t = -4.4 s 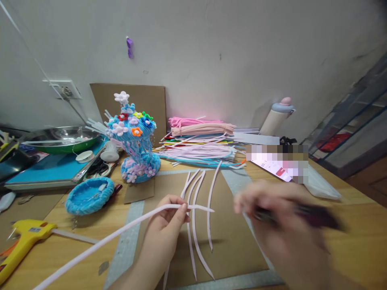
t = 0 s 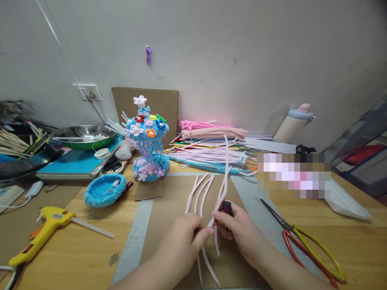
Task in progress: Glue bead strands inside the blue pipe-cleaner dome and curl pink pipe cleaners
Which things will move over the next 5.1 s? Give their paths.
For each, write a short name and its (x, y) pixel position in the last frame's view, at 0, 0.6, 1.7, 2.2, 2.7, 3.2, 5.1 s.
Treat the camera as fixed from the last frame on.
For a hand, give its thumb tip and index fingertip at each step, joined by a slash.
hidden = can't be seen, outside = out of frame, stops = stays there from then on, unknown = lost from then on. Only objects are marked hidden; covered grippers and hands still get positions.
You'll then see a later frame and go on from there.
black and magenta lighter: (227, 215) (229, 213) (230, 212) (232, 208) (234, 199) (237, 189) (243, 195)
single pale pink pipe cleaner: (226, 181) (225, 178) (221, 188) (219, 199) (222, 214) (223, 221) (223, 221)
left hand: (209, 228)/(201, 241) (207, 228)/(201, 240) (206, 228)/(203, 239) (210, 249)/(206, 259) (210, 280)/(211, 278) (209, 239)/(198, 250) (166, 210)/(162, 234)
right hand: (211, 209)/(217, 217) (213, 207)/(217, 213) (214, 206)/(219, 215) (216, 200)/(221, 207) (222, 195)/(224, 195) (234, 194)/(230, 181) (216, 213)/(224, 224)

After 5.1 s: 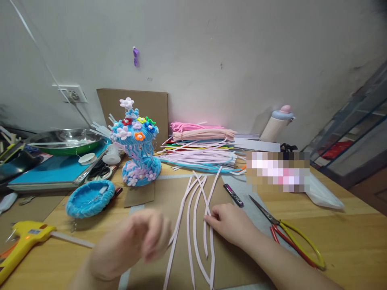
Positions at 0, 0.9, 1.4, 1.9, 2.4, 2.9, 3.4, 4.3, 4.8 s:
left hand: (154, 217)/(151, 243) (192, 236)/(200, 231) (196, 241)/(205, 236) (196, 245)/(204, 241) (197, 248)/(205, 239) (196, 248)/(204, 241) (195, 228)/(198, 228) (141, 193)/(139, 209) unknown
right hand: (208, 215)/(216, 226) (208, 215)/(215, 224) (204, 212)/(197, 208) (198, 207)/(197, 208) (196, 207)/(195, 210) (200, 205)/(197, 207) (195, 223)/(194, 230) (209, 205)/(208, 207) (213, 197)/(212, 198)

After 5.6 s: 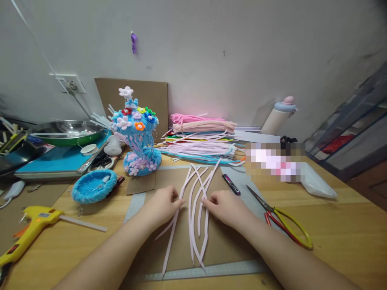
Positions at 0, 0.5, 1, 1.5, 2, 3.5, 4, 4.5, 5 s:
bunch of pale pink pipe cleaners: (192, 212) (194, 208) (196, 203) (187, 213) (163, 202) (165, 207) (171, 209) stops
left hand: (183, 199)/(179, 197) (201, 194)/(196, 188) (201, 190)/(199, 189) (196, 203)/(193, 209) (174, 195)/(170, 198) (171, 196)/(166, 201) (178, 199)/(175, 200) (174, 196)/(171, 195) (175, 196)/(171, 197)
right hand: (204, 199)/(215, 209) (209, 201)/(203, 204) (205, 187)/(205, 193) (197, 226)/(191, 249) (195, 218)/(198, 220) (202, 217)/(203, 215) (197, 236)/(199, 234) (201, 231)/(198, 237) (204, 246)/(198, 246)

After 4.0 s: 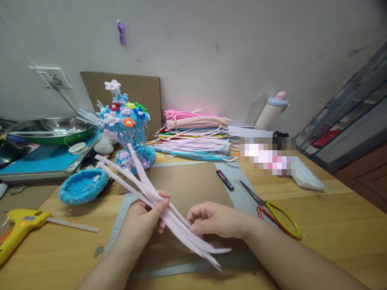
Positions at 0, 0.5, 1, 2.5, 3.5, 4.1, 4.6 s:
bunch of pale pink pipe cleaners: (162, 207) (158, 205) (159, 206) (167, 203) (161, 207) (135, 211) (183, 215)
left hand: (170, 197)/(168, 198) (166, 194)/(163, 192) (166, 194)/(163, 195) (174, 198)/(170, 208) (178, 211)/(180, 202) (163, 200)/(162, 196) (133, 184)/(132, 188)
right hand: (189, 233)/(191, 230) (192, 228)/(191, 233) (195, 243)/(190, 243) (191, 230)/(188, 240) (190, 231)/(188, 242) (189, 204)/(175, 201) (214, 167)/(214, 175)

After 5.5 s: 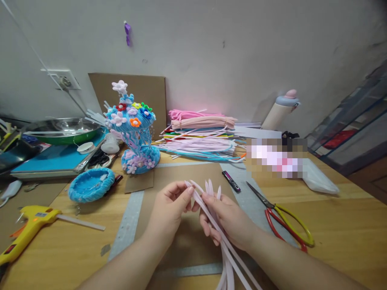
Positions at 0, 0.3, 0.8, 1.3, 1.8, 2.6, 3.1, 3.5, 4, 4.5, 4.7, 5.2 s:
bunch of pale pink pipe cleaners: (223, 237) (228, 230) (229, 228) (227, 226) (229, 229) (226, 224) (225, 225) (225, 226) (229, 233) (234, 223) (242, 225) (245, 228)
left hand: (196, 187)/(196, 190) (201, 176)/(199, 174) (203, 176)/(202, 182) (213, 182)/(210, 192) (212, 178)/(210, 187) (203, 172)/(201, 181) (205, 171)/(202, 180) (210, 175)/(208, 184) (219, 186)/(215, 198) (212, 180)/(208, 184) (211, 179)/(207, 181) (200, 173)/(200, 178)
right hand: (201, 192)/(196, 209) (206, 185)/(200, 200) (203, 186)/(199, 201) (207, 184)/(200, 203) (206, 190)/(200, 213) (208, 187)/(190, 201) (206, 195)/(193, 213) (206, 192)/(201, 222) (204, 197)/(204, 213) (209, 181)/(204, 200) (210, 186)/(211, 201) (210, 190)/(215, 206)

